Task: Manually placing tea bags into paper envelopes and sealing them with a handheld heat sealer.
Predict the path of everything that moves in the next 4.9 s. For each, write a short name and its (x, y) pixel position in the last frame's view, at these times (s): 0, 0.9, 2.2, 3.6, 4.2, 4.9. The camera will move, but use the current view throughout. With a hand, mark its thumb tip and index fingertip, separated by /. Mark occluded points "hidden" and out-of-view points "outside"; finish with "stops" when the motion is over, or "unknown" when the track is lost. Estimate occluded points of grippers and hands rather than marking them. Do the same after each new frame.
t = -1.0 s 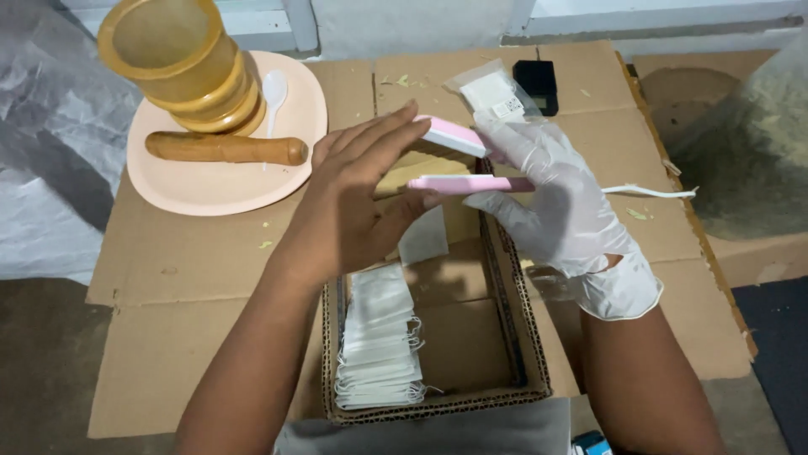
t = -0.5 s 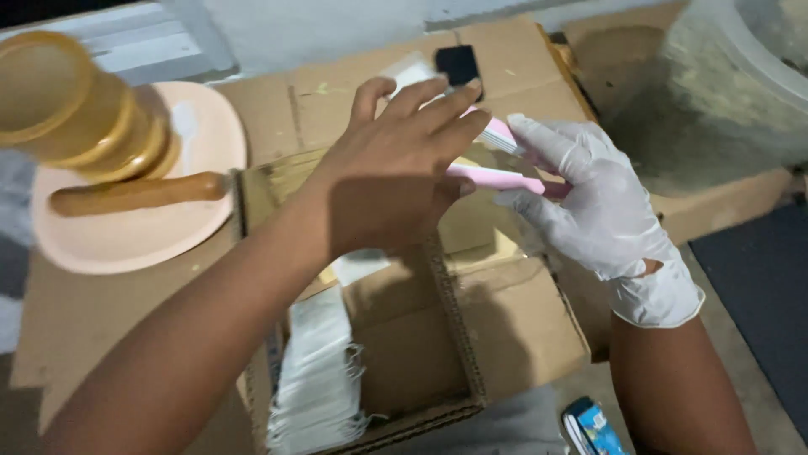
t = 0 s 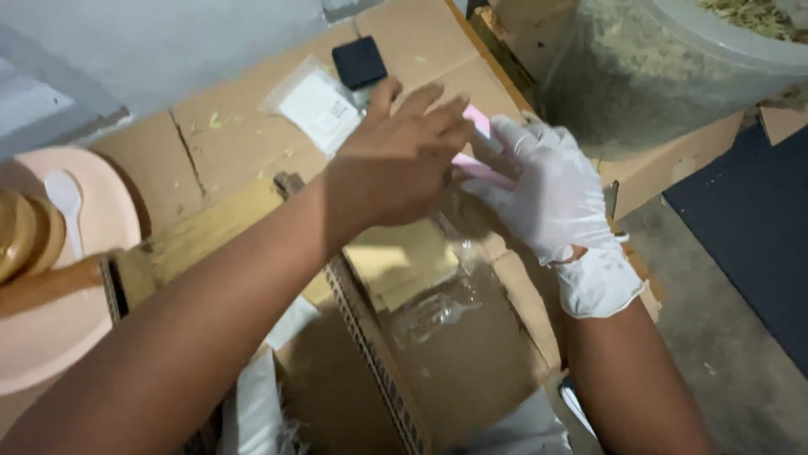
pink handheld heat sealer: (486, 167) (488, 162) (512, 182) stops
tan paper envelope: (399, 259) (399, 259) (393, 205) (195, 344) (221, 326) (219, 317)
left hand: (453, 167)/(474, 130) (407, 166)/(432, 144) (353, 184)/(343, 180) (189, 361)/(175, 331) (214, 331)/(186, 284) (201, 332)/(181, 287)
right hand: (465, 179)/(494, 117) (476, 154)/(487, 138) (394, 209)/(413, 139) (190, 351)/(88, 274) (198, 322)/(174, 257) (220, 302)/(168, 246)

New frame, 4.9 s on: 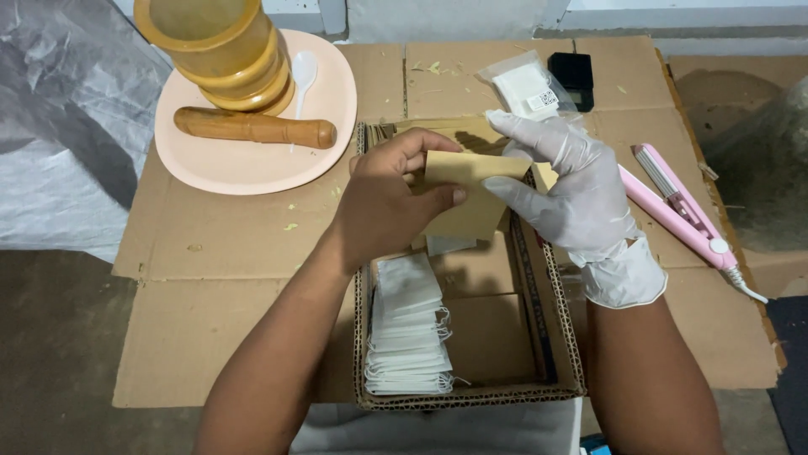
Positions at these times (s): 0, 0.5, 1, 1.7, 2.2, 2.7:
left hand: (464, 195)/(459, 157) (463, 188)/(457, 155) (459, 192)/(456, 153) (462, 200)/(454, 173) (465, 187)/(456, 164) (464, 192)/(457, 175)
right hand: (490, 180)/(494, 118) (489, 179)/(493, 119) (486, 182)/(491, 123) (488, 172)/(492, 126) (487, 172)/(492, 123) (486, 177)/(495, 137)

